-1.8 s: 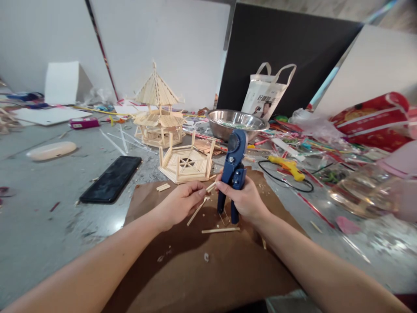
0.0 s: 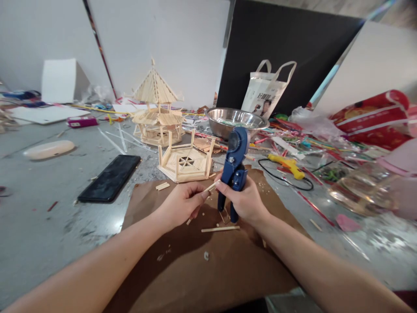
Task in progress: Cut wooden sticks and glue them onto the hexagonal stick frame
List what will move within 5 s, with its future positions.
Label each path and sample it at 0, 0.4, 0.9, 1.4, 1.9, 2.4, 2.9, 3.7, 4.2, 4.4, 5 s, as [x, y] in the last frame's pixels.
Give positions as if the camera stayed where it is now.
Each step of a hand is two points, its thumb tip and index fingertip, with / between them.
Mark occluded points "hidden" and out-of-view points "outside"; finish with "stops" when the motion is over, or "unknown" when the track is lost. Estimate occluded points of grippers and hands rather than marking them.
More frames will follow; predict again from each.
blue cutting pliers: [233, 167] [235, 164] [247, 165] [244, 161] [220, 172] [218, 175] [217, 176] [206, 176] [206, 175] [198, 166] [182, 154]
short wooden stick: [210, 187] [210, 185] [208, 181] [207, 180] [202, 175] [197, 168] [192, 168] [196, 166] [193, 165] [183, 158] [157, 144]
left hand: [209, 192]/[206, 201] [206, 190]/[208, 197] [204, 189]/[204, 197] [203, 187]/[203, 196] [199, 181]/[202, 188] [195, 178]/[199, 185] [193, 175]/[196, 182] [197, 177]/[199, 183] [191, 176]/[195, 180] [182, 169]/[185, 172] [162, 151]/[166, 155]
right hand: [218, 183]/[221, 177] [222, 178]/[224, 174] [244, 175]/[245, 168] [243, 172]/[250, 160] [231, 189]/[223, 165] [229, 195]/[219, 170] [228, 193]/[220, 170] [209, 198]/[217, 163] [258, 168]/[228, 186] [274, 151]/[229, 164] [233, 219]/[233, 224]

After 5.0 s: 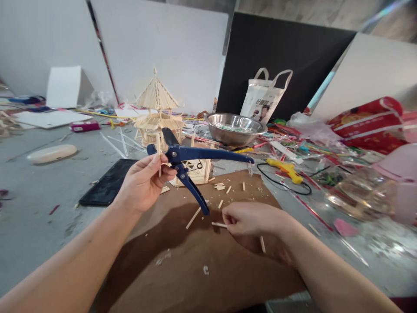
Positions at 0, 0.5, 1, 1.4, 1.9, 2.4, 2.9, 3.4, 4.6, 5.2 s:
blue cutting pliers: [182, 159] [182, 159] [176, 157] [170, 151] [172, 153] [186, 164] [186, 171] [189, 174] [188, 174] [197, 216]
short wooden stick: [158, 150] [159, 150] [154, 149] [146, 146] [150, 147] [167, 153] [174, 163] [189, 158] hidden hidden
short wooden stick: [222, 225] [252, 204] hidden hidden hidden hidden hidden hidden hidden hidden
short wooden stick: [263, 243] [263, 243] [239, 211] hidden hidden hidden hidden hidden hidden hidden
short wooden stick: [194, 217] [194, 217] [194, 217] [188, 224] hidden hidden hidden hidden hidden hidden
left hand: [163, 156]/[167, 160] [163, 158]/[166, 161] [158, 154]/[161, 158] [149, 151]/[152, 153] [154, 152]/[157, 155] [169, 162]/[173, 164] [177, 167]/[181, 170] [175, 166]/[184, 171] [169, 163]/[176, 172] [200, 193]/[199, 208]
right hand: [232, 223]/[232, 228] [247, 205]/[269, 212] [249, 214]/[245, 217] [205, 219]/[199, 220] [231, 172]/[228, 173] unknown

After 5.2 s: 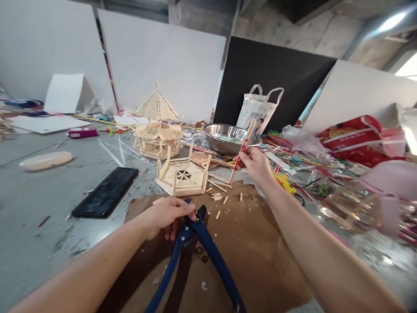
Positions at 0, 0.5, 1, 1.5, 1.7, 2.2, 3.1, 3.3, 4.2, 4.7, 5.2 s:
long wooden chopstick: [242, 151] [225, 175] [222, 181] [235, 220] [236, 220] [234, 220] [229, 201] [219, 183] [221, 185] [266, 175] [215, 209]
long wooden chopstick: [242, 151] [225, 175] [222, 181] [235, 220] [236, 220] [234, 220] [229, 201] [219, 183] [221, 185] [266, 177] [215, 209]
red and clear chopstick wrapper: [238, 161] [218, 182] [214, 187] [223, 221] [224, 221] [223, 221] [219, 204] [212, 188] [206, 196] [195, 193] [191, 177]
left hand: [197, 205]/[195, 220] [198, 206]/[196, 204] [196, 204]/[191, 212] [206, 226]/[196, 230] [204, 226]/[196, 230] [205, 226]/[195, 232] [201, 214]/[199, 220] [196, 204]/[194, 213] [198, 204]/[193, 215] [190, 196]/[188, 207] [188, 192]/[190, 179]
right hand: [240, 152]/[239, 153] [221, 180]/[223, 181] [216, 184]/[213, 174] [216, 180]/[215, 177] [222, 163]/[222, 164] [219, 164]/[217, 165] [219, 173]/[218, 170] [230, 173]/[224, 166] [216, 191]/[208, 190] [297, 161]/[286, 171] [239, 171]/[234, 175]

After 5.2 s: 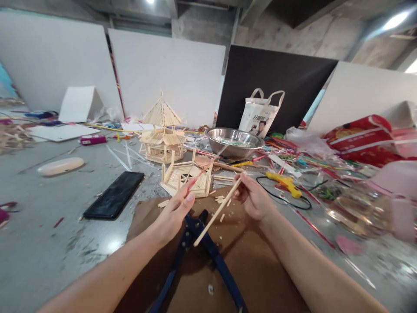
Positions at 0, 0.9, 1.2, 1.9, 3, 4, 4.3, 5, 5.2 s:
long wooden chopstick: [218, 211] [216, 188] [209, 179] [208, 181] [227, 181] [216, 180] [236, 173] [197, 183] [188, 185]
long wooden chopstick: [218, 211] [213, 186] [203, 179] [200, 180] [208, 178] [205, 187] [192, 189] [198, 194] [199, 195]
red and clear chopstick wrapper: [194, 180] [244, 179] hidden hidden hidden hidden hidden hidden hidden
left hand: [192, 194]/[194, 181] [199, 206]/[202, 210] [194, 198]/[191, 209] [194, 199]/[194, 208] [196, 198]/[194, 207] [199, 205]/[196, 218] [186, 195]/[185, 198] [198, 203]/[201, 197] [201, 205]/[205, 205]
right hand: [240, 174]/[236, 178] [255, 169]/[245, 172] [263, 171]/[268, 162] [226, 183]/[223, 186] [223, 185]/[222, 188] [209, 202]/[214, 211] [219, 192]/[217, 195] [202, 206]/[198, 210] [199, 208]/[198, 215]

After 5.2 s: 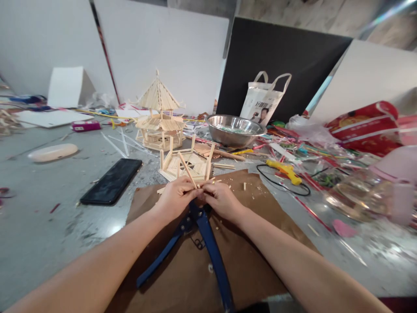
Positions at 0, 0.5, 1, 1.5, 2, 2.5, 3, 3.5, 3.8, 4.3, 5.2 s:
blue cutting pliers: [197, 221] [197, 221] [198, 221] [196, 207] [215, 179] [242, 151] [241, 149] [234, 154] [225, 168] [233, 166] [209, 189]
long wooden chopstick: [188, 171] [174, 155] [190, 161] [194, 158] [177, 157] [195, 169] [181, 161] [191, 166] [193, 168] [195, 169] [202, 176]
left hand: [202, 190]/[205, 191] [186, 176]/[184, 186] [190, 185]/[182, 195] [189, 185]/[182, 195] [189, 179]/[190, 184] [195, 191]/[195, 196] [193, 185]/[193, 189] [194, 187]/[192, 193] [193, 189]/[192, 195] [196, 190]/[198, 197] [200, 200]/[198, 213]
right hand: [199, 193]/[198, 201] [205, 204]/[217, 210] [206, 248]/[222, 241] [211, 220]/[218, 221] [233, 193]/[228, 189] [242, 174]/[237, 165] [241, 185]/[239, 167] [236, 189]/[227, 165] [226, 204]/[218, 179] [224, 188]/[221, 173] [225, 200]/[210, 183]

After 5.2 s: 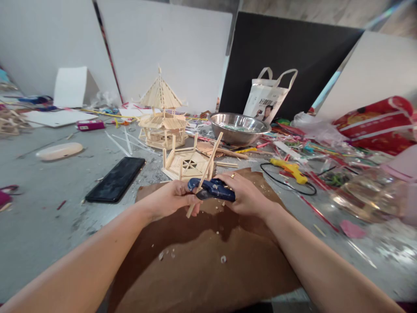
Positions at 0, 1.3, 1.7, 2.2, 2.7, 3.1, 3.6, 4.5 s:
blue cutting pliers: [212, 188] [212, 184] [210, 181] [209, 181] [210, 182] [211, 183] [208, 181] [208, 179]
long wooden chopstick: [205, 175] [214, 159] [216, 156] [215, 155] [218, 158] [220, 157] [217, 157] [221, 155]
left hand: [203, 198]/[201, 211] [201, 187]/[199, 194] [198, 183]/[199, 185] [193, 180]/[194, 186] [198, 181]/[198, 191] [199, 182]/[199, 193] [198, 178]/[204, 179] [196, 180]/[198, 186]
right hand: [228, 199]/[213, 181] [224, 197]/[217, 182] [224, 198]/[217, 184] [220, 196]/[216, 180] [221, 198]/[215, 180] [221, 200]/[215, 182] [219, 197]/[215, 181] [222, 199]/[212, 175]

